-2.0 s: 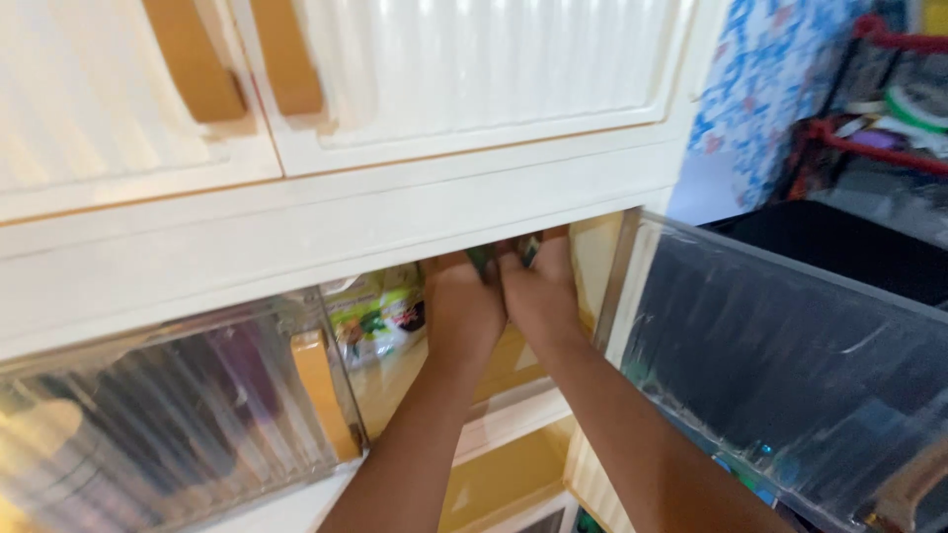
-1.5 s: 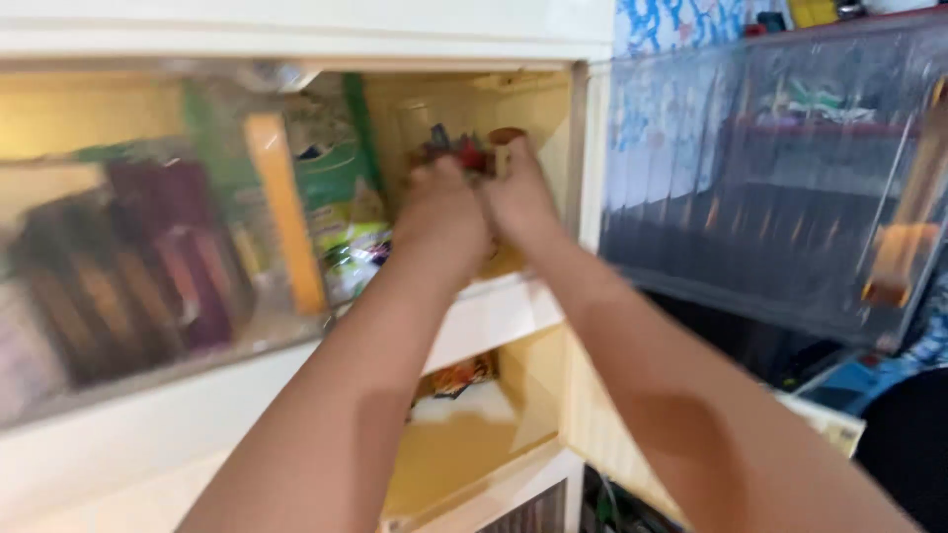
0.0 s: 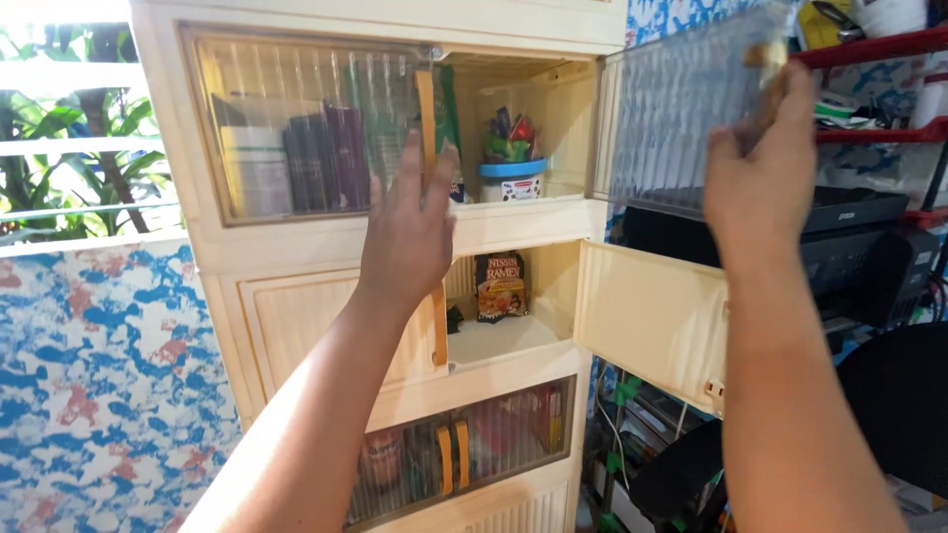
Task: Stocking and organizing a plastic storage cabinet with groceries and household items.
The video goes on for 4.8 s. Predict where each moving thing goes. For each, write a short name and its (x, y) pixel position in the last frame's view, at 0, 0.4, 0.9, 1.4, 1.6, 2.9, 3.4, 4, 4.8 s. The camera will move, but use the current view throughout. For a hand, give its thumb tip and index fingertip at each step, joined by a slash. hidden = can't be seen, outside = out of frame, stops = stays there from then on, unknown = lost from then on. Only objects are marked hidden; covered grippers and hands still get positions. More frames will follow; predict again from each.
transparent ribbed cabinet door with orange handle: (689, 121) (532, 126) (523, 194) stops
pink Kami bathroom tissue pack: hidden hidden hidden outside outside outside (632, 473) outside (598, 366)
left hand: (450, 227)/(449, 153) (399, 211)/(401, 123) (432, 269)/(418, 190) (725, 511)/(718, 482) outside (621, 482)/(611, 419) (585, 452)/(556, 391) (549, 484)/(572, 411) (494, 342)/(442, 330)
right hand: (703, 137)/(788, 78) (461, 154)/(495, 129) (438, 214)/(447, 159) (833, 482)/(798, 427) outside (720, 532)/(679, 445) (699, 415)/(707, 387) (709, 333)/(696, 315) (623, 376)/(656, 327)

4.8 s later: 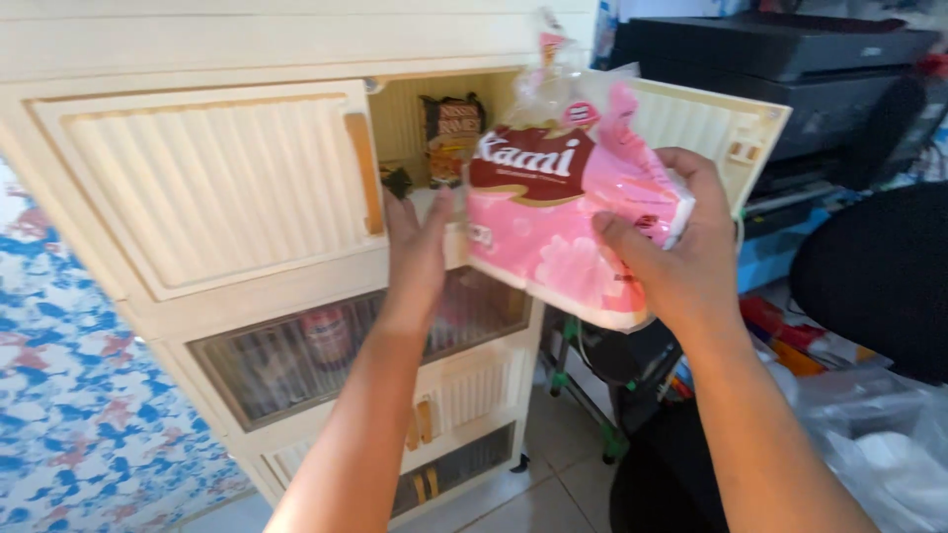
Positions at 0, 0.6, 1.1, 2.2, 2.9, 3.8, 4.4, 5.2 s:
pink Kami bathroom tissue pack: (570, 207) (567, 204) (598, 196) (634, 226) (631, 197) (453, 153) (449, 167) (458, 162)
cream ribbed cabinet door with orange handle: (222, 190) (237, 227) outside stops
Nissin Ramen packet: (452, 138) (452, 138) (452, 138) (455, 133) (423, 141) (336, 181) (322, 188) (232, 190)
left hand: (447, 195)/(387, 186) (498, 307)/(380, 251) (306, 334)/(213, 292) (464, 145)/(450, 150) (420, 147)/(389, 144) (352, 194)/(310, 192) (340, 197)/(301, 195) (238, 206)/(187, 165)
right hand: (598, 225)/(643, 166) (587, 205)/(638, 153) (631, 206)/(681, 162) (661, 248)/(693, 191) (651, 206)/(678, 162) (469, 127)/(504, 115) (462, 176)/(484, 124) (269, 202)/(305, 159)

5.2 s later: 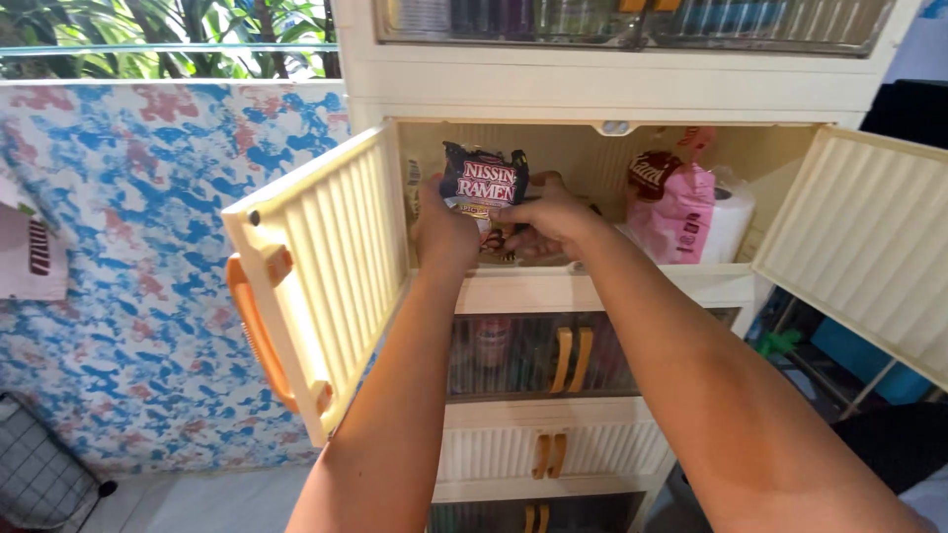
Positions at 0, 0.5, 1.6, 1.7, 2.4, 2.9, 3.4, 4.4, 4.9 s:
Nissin Ramen packet: (484, 200) (565, 170) (490, 150) (472, 153) (450, 171) (445, 162) (445, 162) (445, 162) hidden
SkyFlakes cracker pack: (422, 200) (470, 198) (467, 212) (465, 215) (467, 218) (459, 209) (457, 208) (460, 209) (447, 198)
dark green snack pack: (577, 213) (577, 213) (577, 213) (577, 213) (577, 213) (540, 216) (541, 222) (526, 243) (518, 243)
left hand: (467, 213)/(441, 175) (470, 206)/(424, 171) (469, 227)/(469, 229) (468, 232)/(469, 229) (483, 250)/(460, 201) (483, 246)/(453, 172) (487, 246)/(453, 179) (494, 252)/(452, 180) (463, 248)/(449, 191)
right hand: (496, 214)/(526, 183) (573, 171)/(577, 169) (498, 144)/(499, 143) (480, 150)/(484, 146) (495, 157)/(501, 175) (572, 233)/(575, 198) (570, 251)/(574, 215) (500, 263)/(519, 245) (625, 363)/(634, 294)

